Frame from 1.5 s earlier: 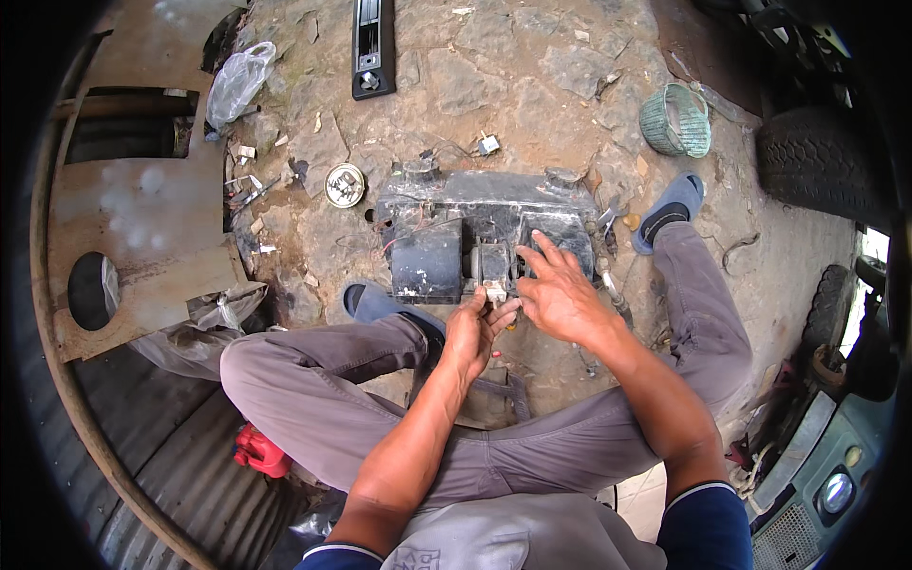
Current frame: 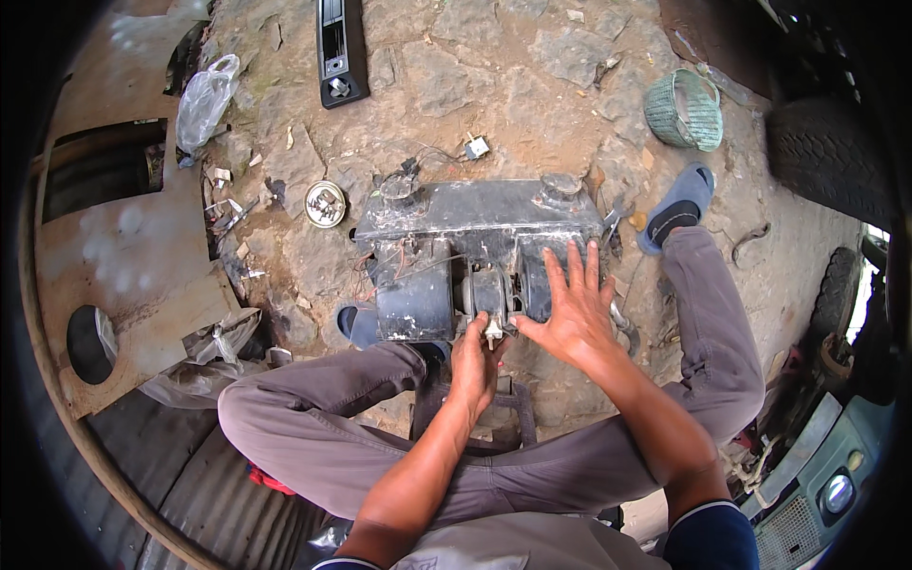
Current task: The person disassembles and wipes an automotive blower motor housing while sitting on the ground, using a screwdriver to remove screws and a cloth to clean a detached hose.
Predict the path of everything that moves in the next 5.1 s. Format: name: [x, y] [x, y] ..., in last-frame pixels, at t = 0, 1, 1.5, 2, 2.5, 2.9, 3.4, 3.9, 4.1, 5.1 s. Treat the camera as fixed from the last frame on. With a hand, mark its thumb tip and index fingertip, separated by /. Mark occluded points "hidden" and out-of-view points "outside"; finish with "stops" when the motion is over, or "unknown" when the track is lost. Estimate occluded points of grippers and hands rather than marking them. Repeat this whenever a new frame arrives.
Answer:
black blower motor housing: [482, 256] [479, 254] [478, 254] [472, 230] [486, 201] [480, 194] [479, 199] [477, 184] [481, 167] [492, 148]
rubber hose with metal fittings: hidden hidden hidden hidden [477, 304] [477, 304] [477, 304] [477, 304] [477, 304] [492, 243]
left hand: [481, 314]/[491, 313] [505, 312]/[507, 313] [508, 290]/[521, 301] [492, 228]/[508, 239] [422, 250]/[411, 255] [367, 215]/[367, 206] [371, 207]/[369, 206] [369, 193]/[367, 195] [365, 170]/[358, 174] [463, 110]/[408, 62]
right hand: [523, 320]/[554, 252] [532, 297]/[553, 254] [537, 338]/[527, 296] [529, 259]/[534, 218] [508, 213]/[524, 183] [501, 210]/[506, 169] [503, 202]/[492, 183] [495, 184]/[476, 159] [501, 151]/[477, 127] [511, 240]/[509, 225]

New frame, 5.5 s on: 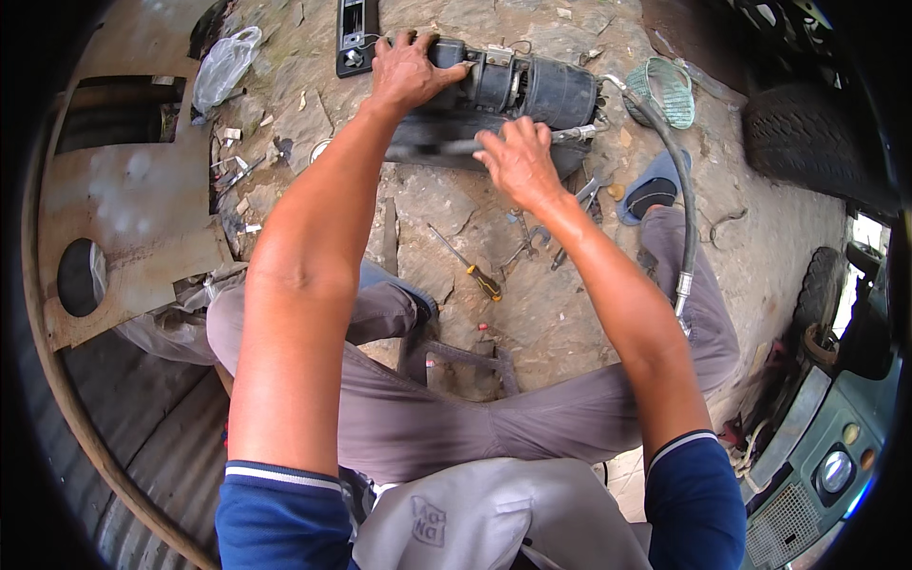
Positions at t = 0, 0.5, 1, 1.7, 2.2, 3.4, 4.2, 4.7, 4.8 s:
black blower motor housing: [484, 103] [481, 103] [484, 107] [487, 96] [491, 101] [494, 131] [483, 133] [492, 130] [492, 128]
rubber hose with metal fittings: [467, 147] [491, 234] [565, 258] [604, 236] [658, 204] [660, 221] [638, 211] hidden hidden
left hand: [462, 72]/[429, 36] [460, 75]/[423, 34] [453, 76]/[422, 39] [458, 62]/[432, 31] [449, 75]/[431, 40] [458, 121]/[426, 81] [439, 129]/[407, 89] [447, 127]/[413, 86] [448, 127]/[416, 86]
right hand: [481, 156]/[483, 142] [520, 219]/[512, 201] [554, 233]/[551, 217] [589, 216]/[596, 211] [641, 196]/[650, 193] [600, 206]/[603, 200] [572, 137]/[581, 149] stops

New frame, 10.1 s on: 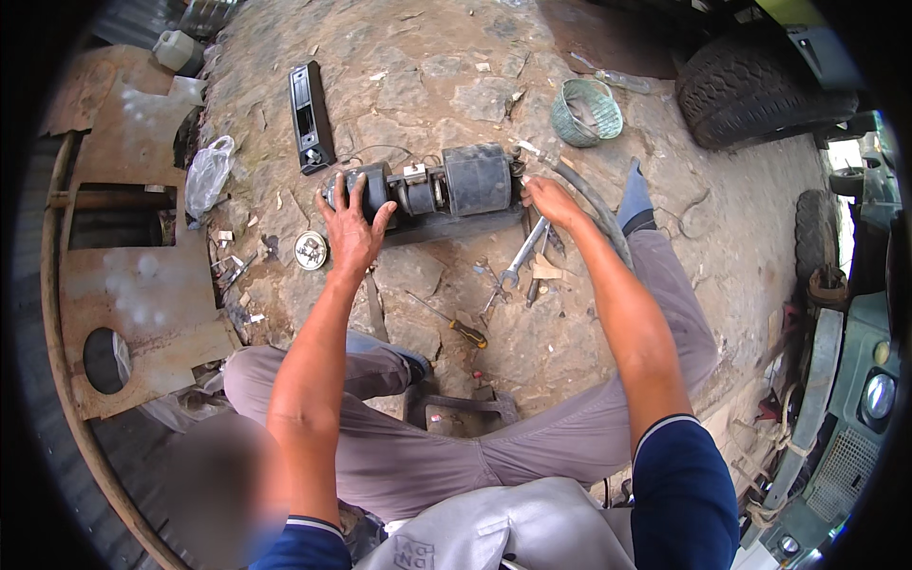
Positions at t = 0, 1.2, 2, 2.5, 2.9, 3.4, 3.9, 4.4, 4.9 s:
black blower motor housing: [428, 197] [429, 191] [427, 192] [430, 200] [424, 210] [433, 211] [427, 212] stops
rubber hose with metal fittings: hidden hidden [593, 235] [590, 269] [494, 296] [424, 73] [465, 129] [422, 175] [373, 141]
left hand: [391, 206]/[361, 175] [392, 194]/[361, 166] [391, 194]/[360, 164] [395, 207]/[363, 177] [400, 228]/[368, 197] [405, 231]/[372, 200] [406, 234]/[368, 199] [382, 211]/[403, 218] [369, 227]/[372, 226]
right hand: [524, 177]/[525, 194] [517, 176]/[521, 193] [519, 206]/[534, 200] [516, 220]/[539, 221] unknown

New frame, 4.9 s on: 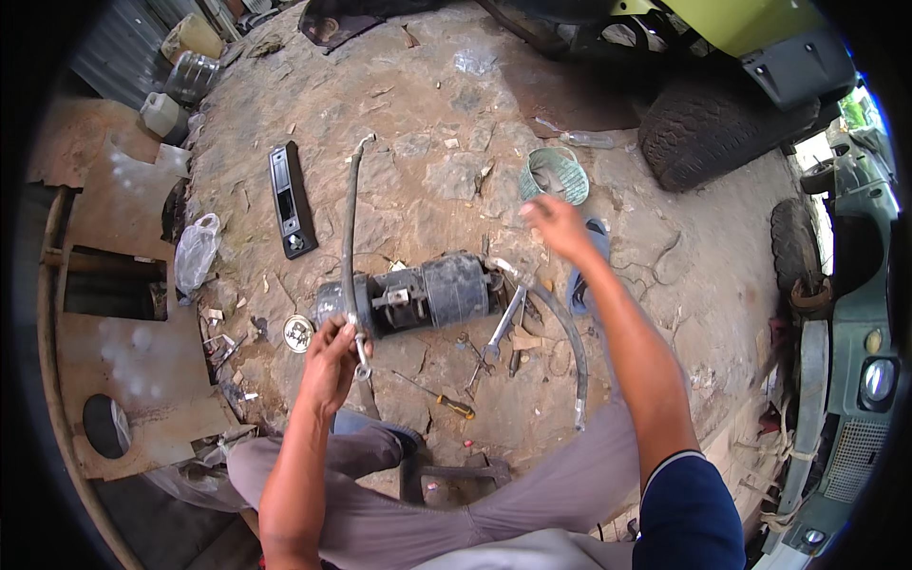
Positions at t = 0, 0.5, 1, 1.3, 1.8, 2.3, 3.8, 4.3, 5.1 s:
rubber hose with metal fittings: [348, 242] [359, 243] [368, 240] [380, 246] [371, 255] [408, 324] [412, 348] [370, 280] [400, 306]
pale grey cloth rag: [549, 181] [546, 188] [570, 176] [585, 157] [353, 292] [427, 206] [409, 182] [379, 307] [389, 340]
left hand: [351, 326]/[353, 323] [362, 327]/[362, 320] [365, 320]/[368, 315] [374, 312]/[369, 305] [399, 365]/[348, 319] [401, 424]/[373, 392] [416, 454]/[391, 462] [383, 364]/[368, 364] [391, 381]/[376, 373]
right hand: [525, 214]/[528, 209] [548, 198]/[550, 187] [591, 152]/[587, 158] [618, 113]/[591, 110] [377, 296]/[392, 271] [456, 185]/[448, 183] [433, 152]/[422, 155] [364, 319]/[398, 302] [386, 348]/[397, 312]

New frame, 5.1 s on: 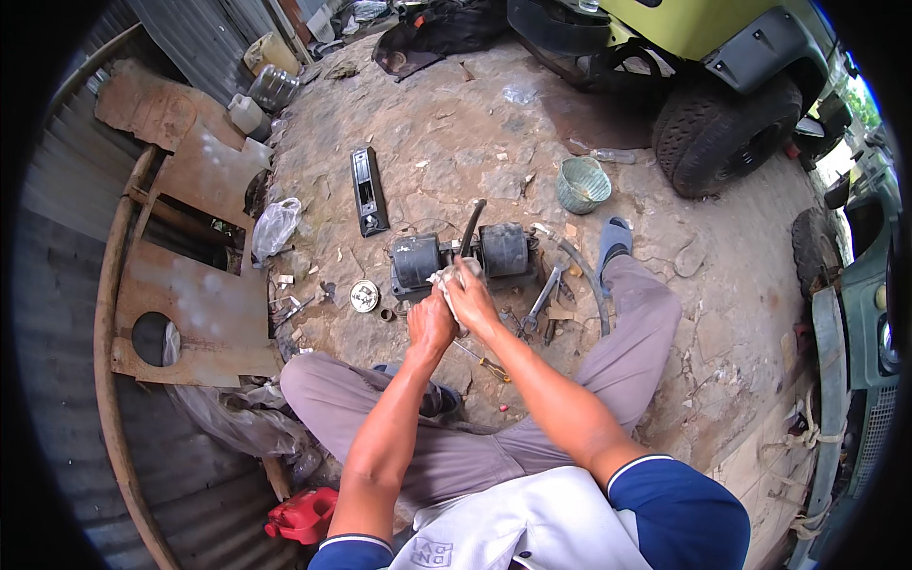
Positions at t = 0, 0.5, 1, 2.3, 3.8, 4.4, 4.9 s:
rubber hose with metal fittings: [466, 245] [467, 235] [471, 258] [474, 266] [485, 262] [457, 266] [455, 255]
pale grey cloth rag: [453, 276] [457, 262] [456, 199] [456, 205] [504, 200] [438, 302] [444, 293]
left hand: [451, 306]/[440, 299] [452, 301]/[441, 290] [454, 330]/[433, 337] [455, 344]/[437, 348] [477, 334]/[459, 344] [448, 327]/[436, 319] [447, 339]/[437, 337]
right hand: [453, 272]/[462, 252] [443, 259]/[440, 263] [479, 168]/[476, 170] [480, 181]/[474, 185] [492, 183]/[495, 192] [431, 304]/[460, 308] [445, 267]/[446, 271]

